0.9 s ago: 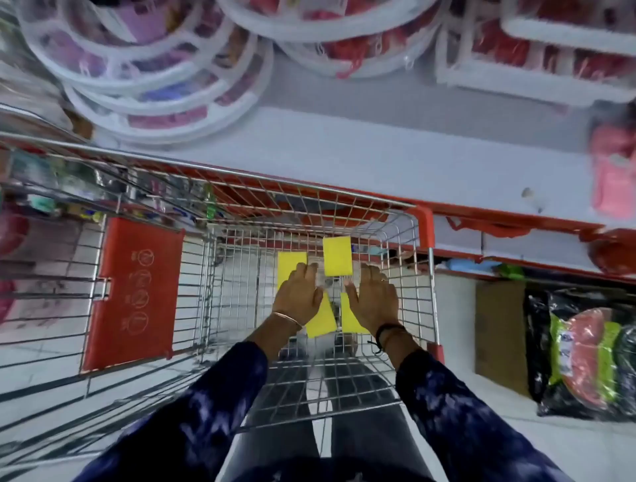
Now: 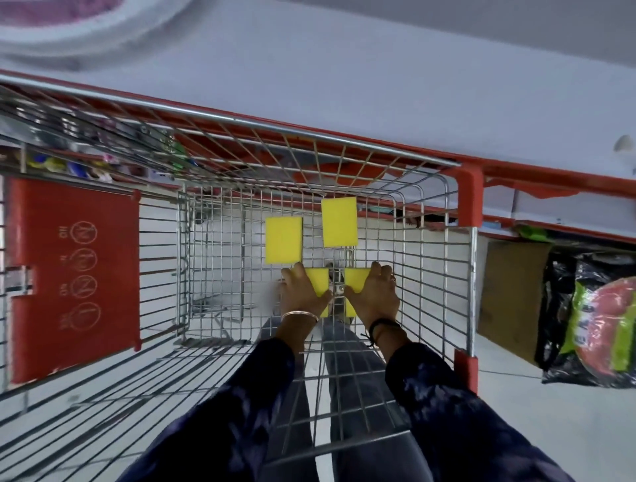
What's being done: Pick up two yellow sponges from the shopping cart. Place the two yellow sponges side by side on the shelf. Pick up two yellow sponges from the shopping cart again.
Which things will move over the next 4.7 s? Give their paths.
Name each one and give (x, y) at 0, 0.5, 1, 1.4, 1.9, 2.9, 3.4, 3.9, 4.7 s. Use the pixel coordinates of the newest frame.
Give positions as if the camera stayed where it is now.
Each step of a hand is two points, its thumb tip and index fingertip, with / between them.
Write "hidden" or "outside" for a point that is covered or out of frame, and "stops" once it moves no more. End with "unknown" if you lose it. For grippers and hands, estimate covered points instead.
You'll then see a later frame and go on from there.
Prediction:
yellow sponge: (312, 292) (298, 282) (384, 90) hidden hidden hidden hidden hidden hidden
yellow sponge: (361, 292) (378, 282) outside hidden hidden hidden hidden hidden hidden
yellow sponge: (339, 222) (339, 222) (339, 222) (339, 222) (339, 222) (339, 222) (339, 222) (336, 218) (341, 238)
left hand: (331, 294)/(298, 269) (326, 283)/(282, 239) (472, 74)/outside unknown
right hand: (346, 287)/(375, 265) (353, 272)/(410, 232) outside unknown

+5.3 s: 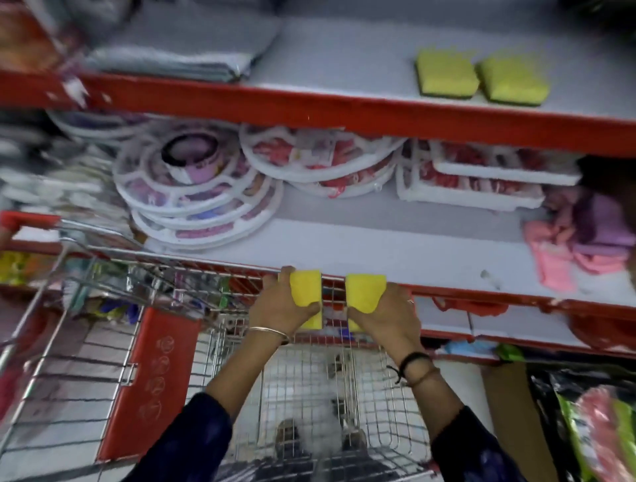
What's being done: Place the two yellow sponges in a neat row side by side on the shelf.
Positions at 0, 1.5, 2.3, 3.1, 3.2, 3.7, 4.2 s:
yellow sponge: (446, 74) (446, 74) (446, 74) (446, 74) (449, 75) (438, 91) (434, 90)
yellow sponge: (513, 79) (513, 79) (513, 79) (509, 78) (507, 81) (486, 95) (482, 95)
yellow sponge: (304, 298) (321, 66) (337, 76) (332, 72) stops
yellow sponge: (365, 301) (380, 65) (384, 81) (392, 80) (392, 80) (392, 80) hidden
left hand: (320, 305)/(292, 270) (343, 52)/(316, 24) (345, 83)/(342, 62) (435, 56)/(439, 42) (449, 62)/(454, 53) (441, 95)/(442, 83) (430, 97)/(433, 90)
right hand: (344, 308)/(380, 291) (370, 30)/(400, 47) (382, 82)/(395, 73) (516, 60)/(515, 45) (523, 72)/(514, 56) (501, 92)/(488, 83) (497, 98)/(480, 93)

